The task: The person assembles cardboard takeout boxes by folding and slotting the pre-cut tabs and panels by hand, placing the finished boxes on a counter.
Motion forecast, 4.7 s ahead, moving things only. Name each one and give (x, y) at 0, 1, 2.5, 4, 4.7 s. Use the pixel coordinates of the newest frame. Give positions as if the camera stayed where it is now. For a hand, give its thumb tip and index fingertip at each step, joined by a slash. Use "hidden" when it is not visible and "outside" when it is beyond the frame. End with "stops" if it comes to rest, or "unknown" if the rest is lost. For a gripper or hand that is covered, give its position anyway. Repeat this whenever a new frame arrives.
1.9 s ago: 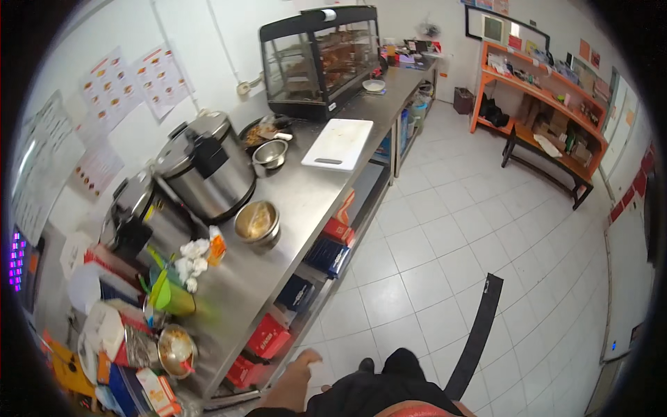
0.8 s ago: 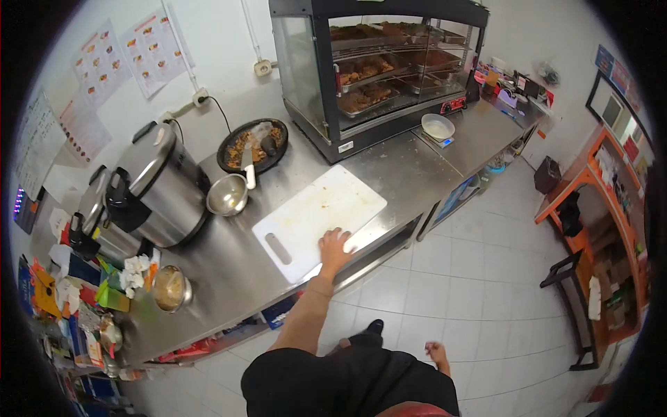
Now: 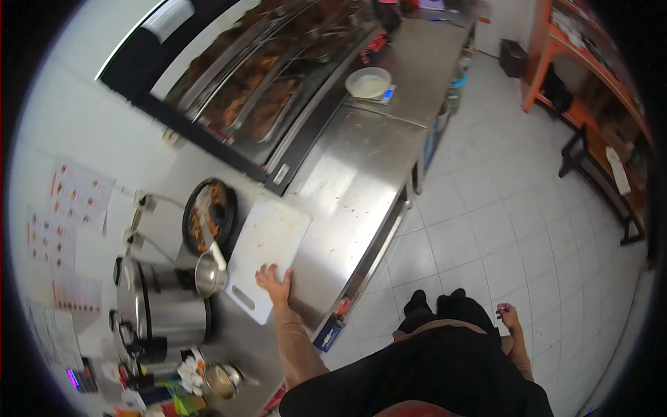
white plastic cutting board: (267, 256) (291, 226) hidden hidden hidden
left hand: (290, 273)/(276, 267) (390, 135)/(382, 125) (528, 120)/(523, 121) (617, 94)/(619, 93) (612, 76)/(609, 71)
right hand: (499, 309)/(497, 308) (549, 240)/(547, 244) (559, 134)/(558, 139) (598, 141)/(597, 143) unknown

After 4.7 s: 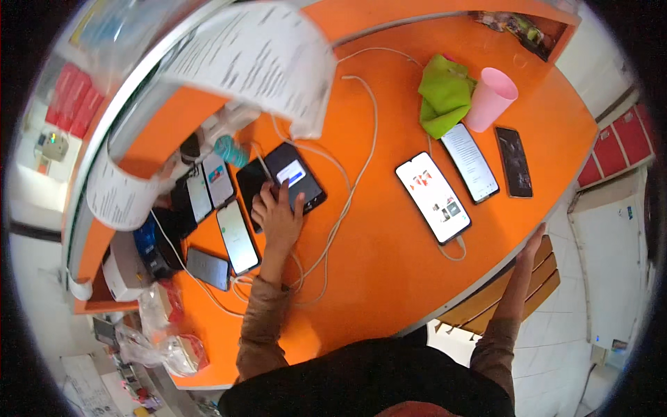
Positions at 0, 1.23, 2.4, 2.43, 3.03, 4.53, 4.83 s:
black smartphone playing a video: (513, 162) (513, 162) (497, 132) (497, 129) (447, 102) (515, 153) (515, 153)
red and white cardboard takeout box: (453, 340) (453, 340) (453, 340) (453, 340) (453, 340) (432, 357) (436, 361)
left hand: (300, 198)/(282, 183) (527, 200)/(502, 188) (501, 164)/(505, 147) (500, 162)/(504, 146) (529, 216)/(544, 208) (464, 349)/(459, 346) (469, 356)/(464, 353)
right hand: (544, 223)/(531, 216) (516, 147)/(510, 132) (508, 99)/(484, 102) (509, 96)/(484, 100) (487, 78)/(470, 82) (497, 308)/(493, 311) (484, 322)/(477, 325)

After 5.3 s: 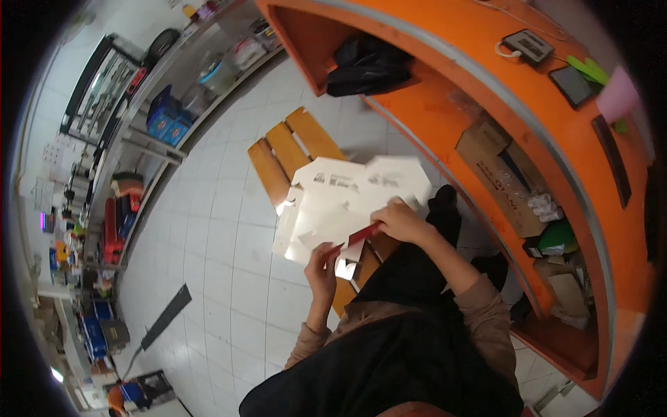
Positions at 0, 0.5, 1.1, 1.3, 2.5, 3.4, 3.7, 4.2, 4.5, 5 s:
black smartphone playing a video: (612, 160) (612, 160) (612, 160) (609, 153) (607, 112) (612, 114) stops
red and white cardboard takeout box: (370, 198) (478, 248) (497, 271) (496, 280) (488, 271) (501, 255) (516, 282) (519, 266) (510, 258) (460, 236)
left hand: (334, 254)/(334, 247) (445, 240)/(444, 233) (450, 262)/(467, 247) (449, 275)/(462, 261) (447, 268)/(463, 254) (460, 256)/(475, 238) (483, 272)/(509, 265) (474, 281)/(497, 273) (468, 278)/(486, 275) (419, 202)/(424, 195)
right hand: (375, 230)/(378, 225) (459, 254)/(459, 252) (565, 243)/(584, 220) (615, 192)/(641, 164) (615, 143)/(631, 125) unknown

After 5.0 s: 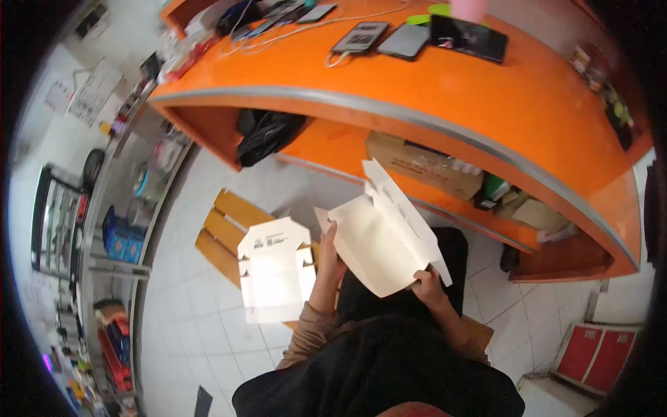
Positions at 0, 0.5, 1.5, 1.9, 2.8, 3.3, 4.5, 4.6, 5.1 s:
red and white cardboard takeout box: (384, 235) (392, 222) (412, 210) (384, 212) (581, 153) (558, 112) stops
red and white cardboard takeout box: (276, 271) (276, 271) (276, 271) (276, 271) (276, 271) (273, 271) (406, 235) (408, 231) (420, 236)
left hand: (334, 226)/(339, 218) (349, 251)/(330, 230) (409, 245)/(400, 209) (357, 234)/(355, 216) (322, 312)/(310, 298) (269, 313)/(268, 309) (373, 255)/(374, 247) (383, 261)/(386, 245) (382, 262)/(390, 240)
right hand: (408, 277)/(413, 271) (403, 274)/(403, 244) (418, 224)/(406, 205) (393, 254)/(399, 238) (574, 165)/(581, 160) (496, 136)/(510, 110) (390, 245)/(386, 243) (396, 243)/(393, 241) (418, 261)/(433, 248)

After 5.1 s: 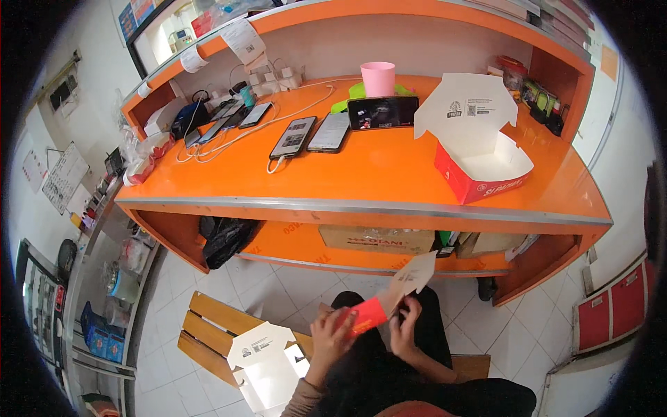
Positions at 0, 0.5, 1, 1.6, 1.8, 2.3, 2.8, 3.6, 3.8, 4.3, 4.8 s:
red and white cardboard takeout box: (384, 302) (372, 296) (364, 305) (351, 302) (371, 298) (368, 297) (364, 322) (369, 303) (372, 308) (364, 319) (438, 164)
left hand: (354, 334)/(354, 314) (365, 340)/(371, 325) (367, 336)/(364, 318) (373, 328)/(360, 324) (384, 338)/(353, 323) (366, 321)/(360, 302) (349, 330)/(350, 309) (355, 330)/(350, 320) (361, 338)/(357, 327) (371, 369)/(341, 330) (402, 265)/(348, 141)
right hand: (386, 324)/(396, 309) (384, 311)/(388, 303) (373, 336)/(374, 315) (385, 319)/(383, 293) (379, 304)/(377, 289) (381, 300)/(367, 294) (364, 339)/(358, 316) (364, 355)/(356, 302) (363, 357)/(355, 302) (384, 360)/(387, 306) (532, 249)/(562, 185)

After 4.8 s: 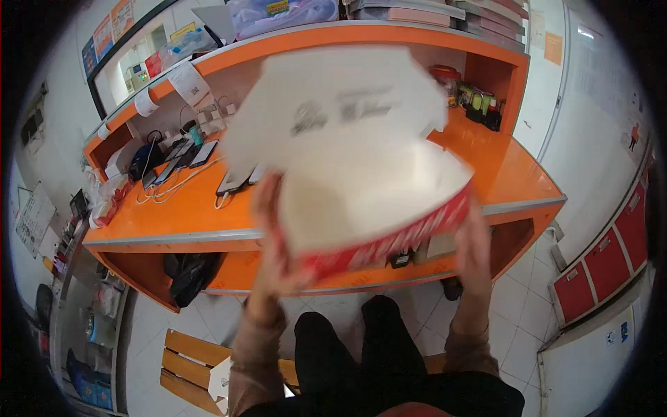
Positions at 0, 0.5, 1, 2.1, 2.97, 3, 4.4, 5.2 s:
red and white cardboard takeout box: (402, 162) (402, 162) (402, 162) (371, 207) (385, 209) (384, 209) (376, 207) (376, 207)
red and white cardboard takeout box: (356, 182) (393, 143) (390, 144) (350, 148) (381, 154) (379, 155) (368, 159) (368, 159)
red and white cardboard takeout box: (222, 384) (222, 384) (222, 384) (222, 384) (222, 384) (222, 384) (258, 398) (265, 303)
left hand: (321, 271)/(270, 176) (379, 180)/(350, 154) (384, 203)/(358, 175) (380, 171)/(383, 141) (336, 174)/(333, 157) (332, 169)/(329, 154) (284, 393)/(282, 398) (300, 347)/(301, 337)
right hand: (449, 242)/(477, 177) (451, 163)/(451, 149) (401, 181)/(381, 162) (398, 207)/(410, 185) (430, 197)/(438, 175) (437, 194)/(444, 172) (382, 267)/(384, 262) (326, 348)/(300, 345)

